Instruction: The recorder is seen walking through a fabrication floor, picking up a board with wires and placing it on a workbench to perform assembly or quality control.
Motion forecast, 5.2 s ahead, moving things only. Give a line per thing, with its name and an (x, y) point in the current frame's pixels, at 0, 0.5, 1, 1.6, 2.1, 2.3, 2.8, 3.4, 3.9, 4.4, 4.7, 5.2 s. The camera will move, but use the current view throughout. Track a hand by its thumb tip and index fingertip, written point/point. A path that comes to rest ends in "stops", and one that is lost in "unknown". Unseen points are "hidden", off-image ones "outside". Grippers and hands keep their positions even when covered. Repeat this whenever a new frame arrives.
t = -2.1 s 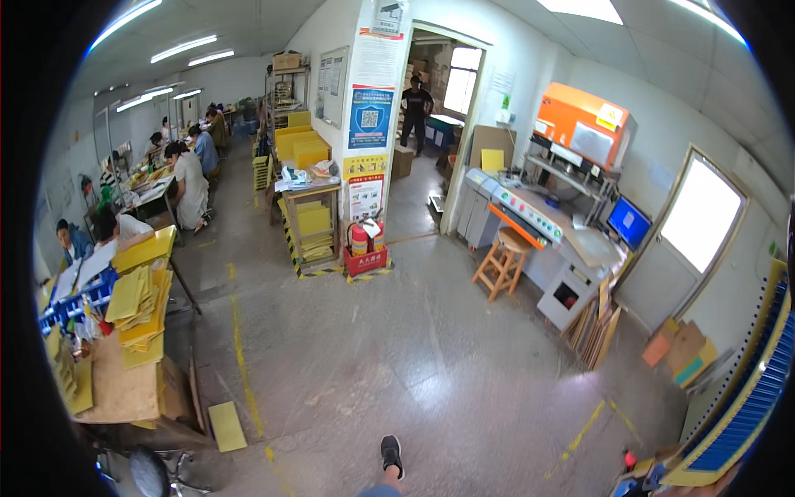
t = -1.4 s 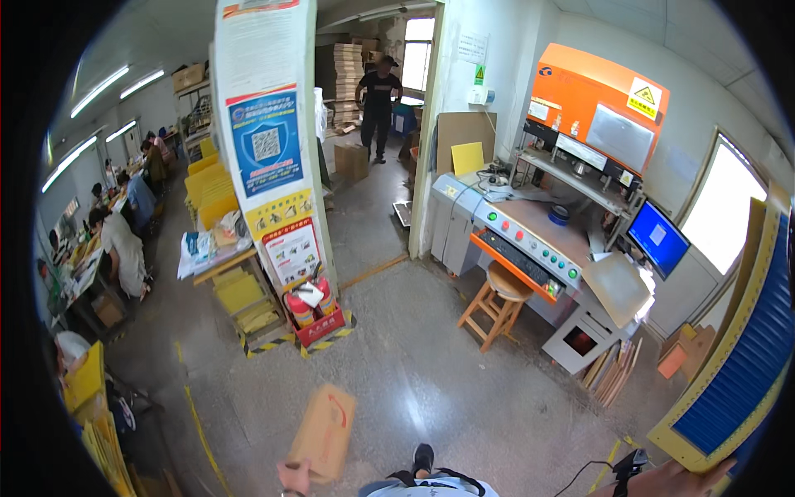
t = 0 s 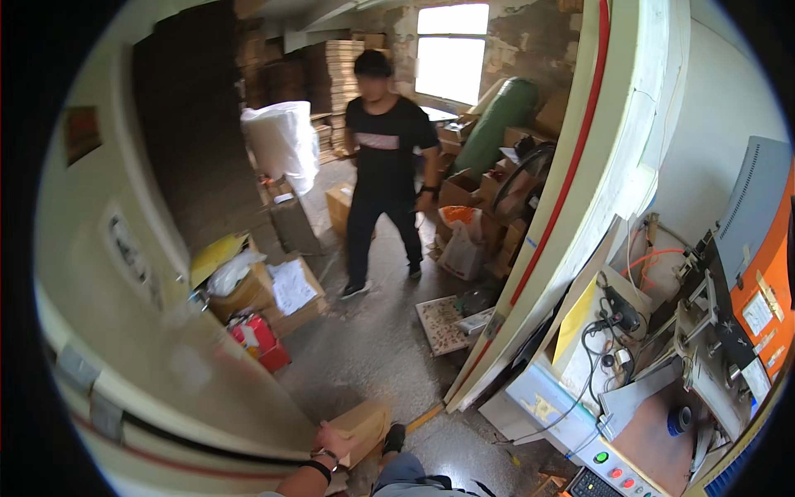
flat brown cardboard box: (359, 430) (458, 113) hidden hidden hidden hidden hidden hidden hidden hidden hidden hidden
left hand: (357, 441)/(323, 424) (455, 152)/(424, 127) (397, 394)/(388, 392) outside outside unknown

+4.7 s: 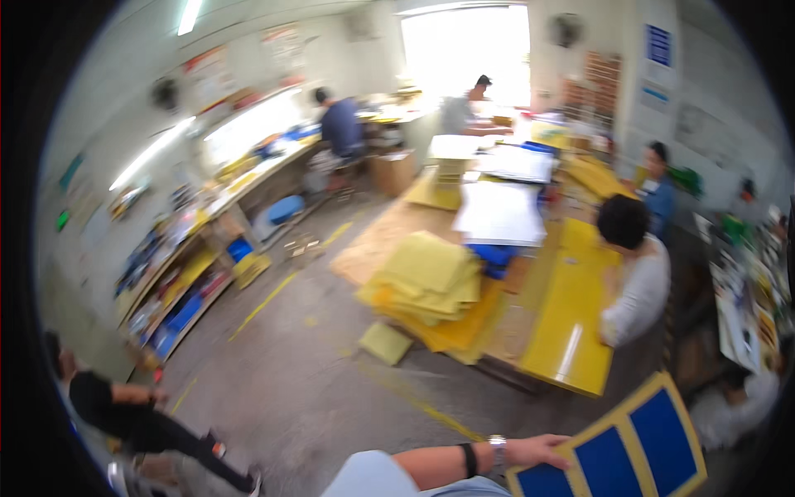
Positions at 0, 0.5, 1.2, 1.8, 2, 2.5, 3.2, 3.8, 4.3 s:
yellow board with three blue connector panels: (609, 462) (657, 485) hidden hidden hidden hidden hidden hidden hidden
left hand: (566, 464)/(578, 449) (634, 461)/(631, 458) (728, 452)/(721, 456) unknown

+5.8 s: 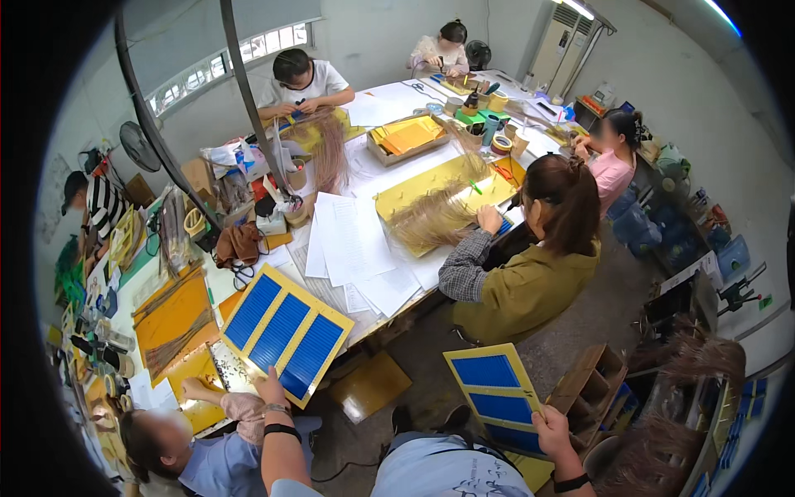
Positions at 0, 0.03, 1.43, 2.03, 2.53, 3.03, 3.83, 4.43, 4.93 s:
yellow board with three blue connector panels: (501, 405) (500, 405) (511, 397) (401, 339) (325, 314) (330, 280) (342, 283) (331, 293) (331, 296)
left hand: (264, 367)/(267, 369) (266, 370)/(263, 371) (378, 418)/(378, 422) (393, 380)/(402, 379) (317, 361)/(321, 368) (331, 317)/(335, 327) (359, 320)/(358, 328) (372, 322)/(367, 320) (374, 323)/(365, 324)
right hand: (533, 415)/(531, 406) (533, 415)/(531, 406) (500, 412)/(502, 401) (486, 314)/(472, 319) (496, 390)/(490, 389) (496, 409)/(491, 411) stops

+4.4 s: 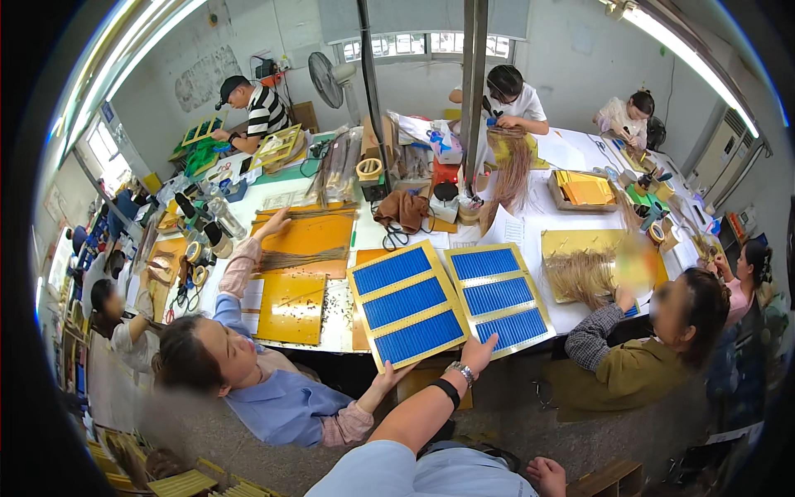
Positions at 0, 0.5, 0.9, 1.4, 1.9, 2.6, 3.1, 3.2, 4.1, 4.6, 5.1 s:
left hand: (494, 336)/(488, 333) (496, 338)/(485, 335) (495, 339)/(486, 336) (490, 337)/(480, 339) (478, 339)/(461, 338) (439, 441)/(423, 439) (438, 424)/(430, 426) (441, 425)/(432, 426) (435, 426)/(426, 426) stops
right hand: (539, 461)/(533, 461) (537, 464)/(533, 464) (538, 465)/(532, 465) (537, 468)/(532, 468) (536, 466)/(531, 466) (543, 463)/(535, 462) (499, 477)/(490, 479) (496, 478)/(492, 480) (513, 483)/(506, 482) stops

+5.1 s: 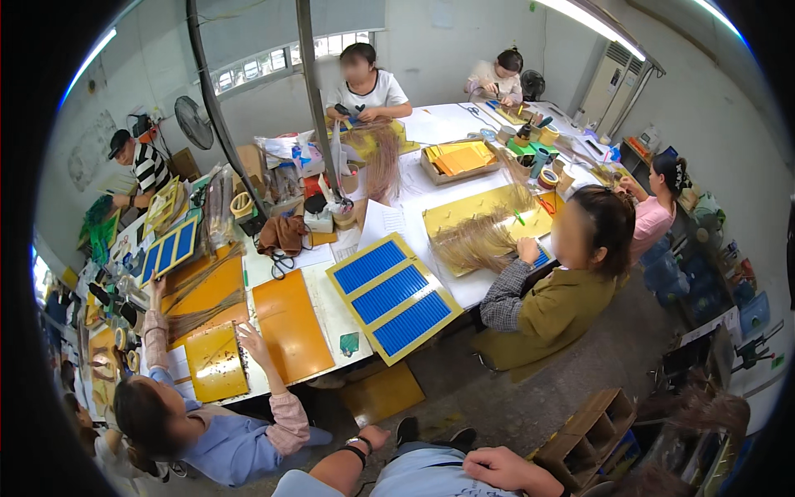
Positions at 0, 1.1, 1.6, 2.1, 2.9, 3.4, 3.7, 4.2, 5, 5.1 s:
left hand: (389, 431)/(383, 438) (388, 432)/(382, 437) (392, 430)/(386, 436) (387, 431)/(380, 438) (388, 431)/(382, 434) (386, 427)/(380, 434) (402, 421)/(392, 423) (403, 414)/(397, 408) (439, 388)/(430, 365) (420, 361)/(405, 335)
right hand: (466, 469)/(463, 467) (464, 471)/(457, 460) (463, 468)/(457, 460) (461, 466)/(453, 456) (457, 464)/(448, 455) (449, 467)/(444, 455) (442, 455)/(440, 448) (479, 462)/(474, 459) (502, 489)/(494, 479) (493, 486)/(486, 477)

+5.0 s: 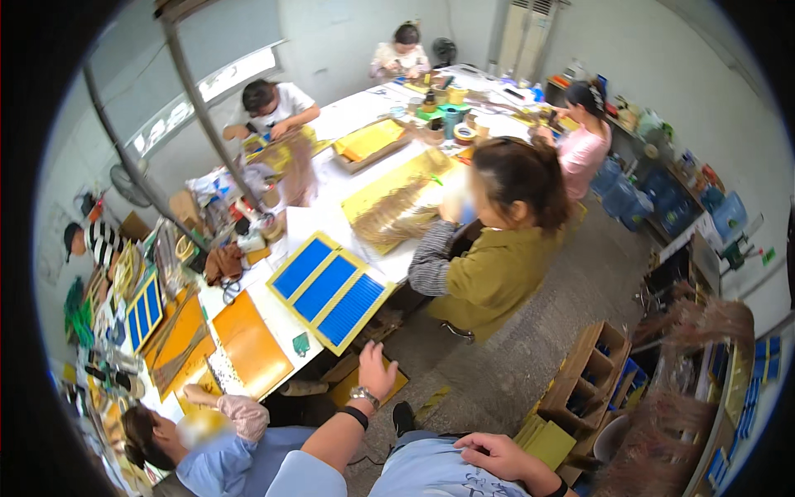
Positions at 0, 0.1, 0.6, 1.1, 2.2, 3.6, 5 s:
left hand: (395, 366)/(379, 346) (368, 344)/(346, 322) (386, 417)/(380, 418) (352, 470)/(354, 473) outside outside unknown
right hand: (463, 456)/(455, 447) (452, 454)/(446, 446) (413, 434)/(408, 426) (403, 457)/(400, 457) outside unknown

